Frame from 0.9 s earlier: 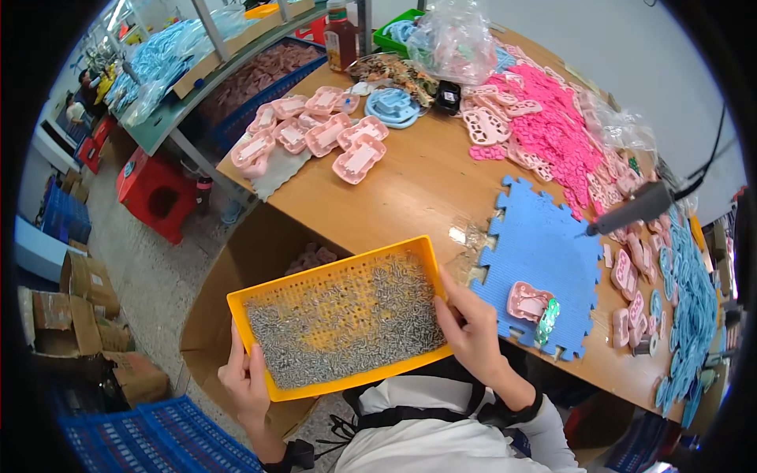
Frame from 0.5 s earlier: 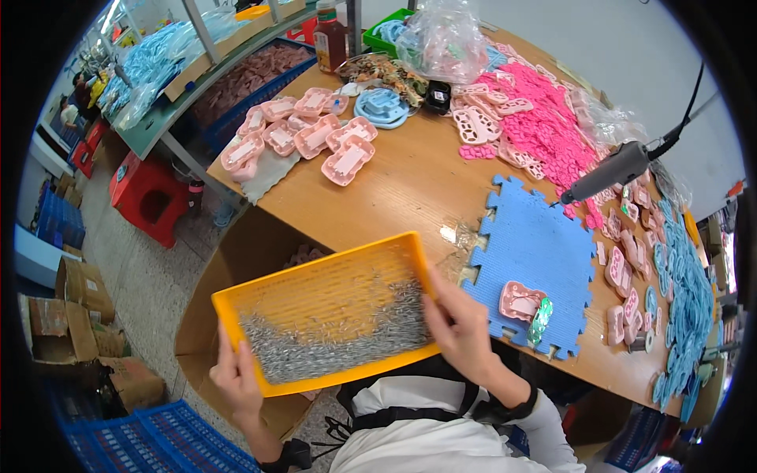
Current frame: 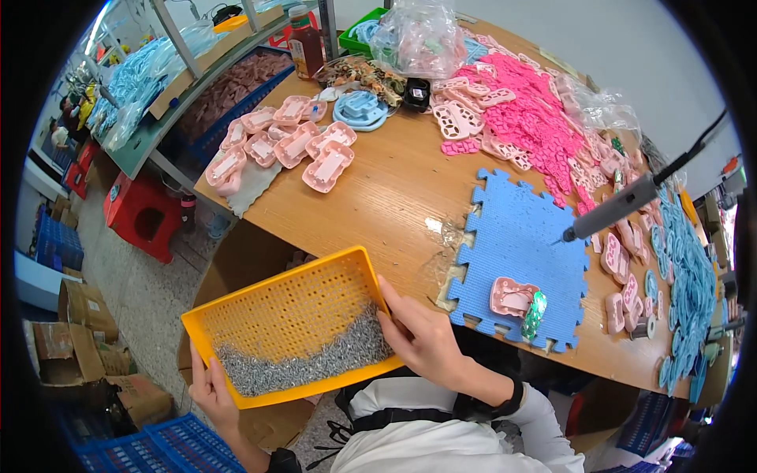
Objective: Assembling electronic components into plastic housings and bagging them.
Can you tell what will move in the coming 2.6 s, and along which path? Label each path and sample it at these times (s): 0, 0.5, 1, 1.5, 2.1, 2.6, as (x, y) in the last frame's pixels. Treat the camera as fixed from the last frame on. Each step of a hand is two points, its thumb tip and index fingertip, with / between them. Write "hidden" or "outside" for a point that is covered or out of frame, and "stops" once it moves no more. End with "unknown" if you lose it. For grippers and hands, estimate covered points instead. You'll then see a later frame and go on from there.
yellow tray of screws: (296, 328) (325, 311) (359, 221) (418, 190) (526, 226) (529, 247)
gray electric screwdriver: (613, 208) (613, 208) (613, 208) (570, 153) (667, 285) (670, 308)
left hand: (211, 359)/(192, 333) (231, 329)/(227, 326) (248, 165)/(247, 150) (436, 96)/(432, 95) (576, 215)/(582, 220) (574, 257)/(575, 260)
right hand: (385, 322)/(381, 277) (389, 318)/(402, 267) (446, 293)/(481, 231) (551, 170)/(568, 144) (641, 267)/(651, 259) (643, 284)/(662, 268)

